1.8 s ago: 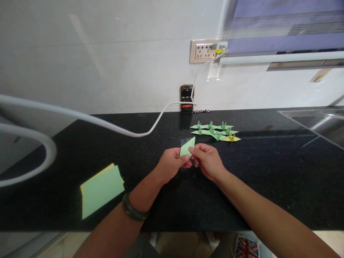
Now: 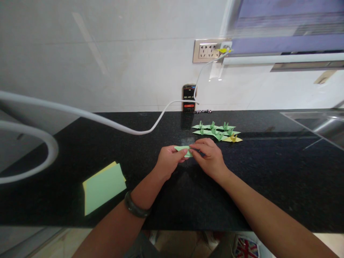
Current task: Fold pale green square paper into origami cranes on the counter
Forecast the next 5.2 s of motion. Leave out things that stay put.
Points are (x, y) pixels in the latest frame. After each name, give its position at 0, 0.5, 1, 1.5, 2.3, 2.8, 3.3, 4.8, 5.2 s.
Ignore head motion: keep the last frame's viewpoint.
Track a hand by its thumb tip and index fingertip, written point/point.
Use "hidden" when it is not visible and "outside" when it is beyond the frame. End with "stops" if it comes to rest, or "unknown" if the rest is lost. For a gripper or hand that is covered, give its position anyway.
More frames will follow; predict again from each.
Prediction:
right hand: (193, 150)/(189, 147) (193, 151)/(189, 150) (191, 148)/(190, 148) (190, 150)/(192, 150) (193, 156)/(188, 153) (193, 160)/(186, 152) (196, 149)/(193, 149) (190, 156)/(190, 161) (192, 155)/(192, 160)

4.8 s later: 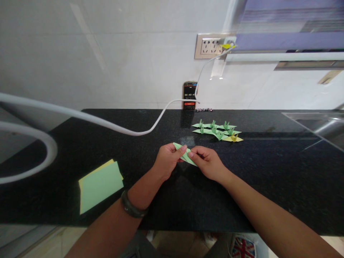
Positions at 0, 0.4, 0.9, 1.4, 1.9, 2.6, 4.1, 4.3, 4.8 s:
pale green partly folded origami paper: (186, 154) (186, 153) (187, 156) (190, 146) (191, 147) (190, 149) (192, 155) stops
left hand: (187, 147)/(187, 152) (185, 144)/(188, 152) (186, 147)/(186, 153) (189, 149)/(189, 152) (188, 149)/(191, 150) (188, 153)/(189, 156) stops
right hand: (190, 155)/(190, 161) (191, 154)/(192, 160) (190, 155)/(191, 159) (194, 149)/(194, 153) (194, 149)/(191, 156) (194, 153)/(193, 143) (196, 152)/(194, 154) (194, 154)/(193, 153) (196, 155)/(192, 156)

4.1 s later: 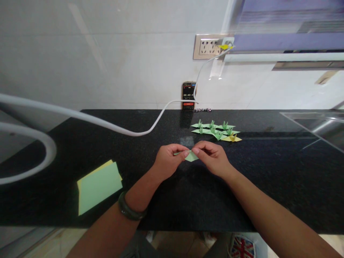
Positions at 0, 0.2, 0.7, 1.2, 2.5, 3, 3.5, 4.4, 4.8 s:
right hand: (195, 152)/(193, 154) (193, 154)/(192, 153) (195, 155)/(191, 156) (195, 155)/(192, 157) (193, 153)/(192, 155) (193, 153)/(191, 155) (197, 147)/(195, 141) (193, 154)/(196, 159) (191, 154)/(191, 154)

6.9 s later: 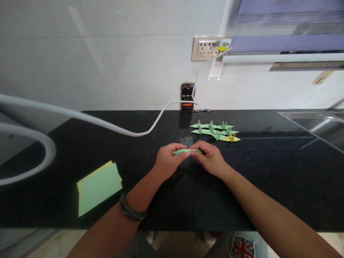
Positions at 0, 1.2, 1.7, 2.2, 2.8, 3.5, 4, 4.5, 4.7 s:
left hand: (189, 154)/(187, 150) (188, 151)/(185, 144) (188, 153)/(187, 155) (188, 151)/(187, 153) (191, 155)/(190, 157) (189, 156)/(189, 157) (189, 155)/(189, 157) (188, 153)/(188, 153) (187, 153)/(186, 154)
right hand: (191, 152)/(189, 152) (193, 148)/(192, 149) (189, 154)/(189, 159) (191, 151)/(190, 155) (193, 149)/(195, 147) (193, 149)/(193, 144) (191, 150)/(192, 151) stops

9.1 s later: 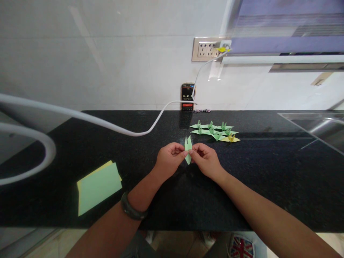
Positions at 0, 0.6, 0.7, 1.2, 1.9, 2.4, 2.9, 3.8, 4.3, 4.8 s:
left hand: (188, 153)/(185, 152) (188, 152)/(186, 151) (188, 152)/(186, 152) (189, 152)/(188, 154) (191, 156)/(190, 159) (186, 149)/(183, 156) (184, 148)/(183, 154) (184, 148)/(183, 154) (187, 150)/(185, 157) (184, 148)/(182, 155)
right hand: (190, 152)/(191, 154) (190, 152)/(191, 154) (190, 152)/(191, 155) (189, 153)/(191, 156) (190, 152)/(192, 155) (186, 156)/(186, 158) (185, 158)/(187, 156) (187, 155)/(187, 157) (184, 159)/(184, 163) (186, 157)/(189, 166)

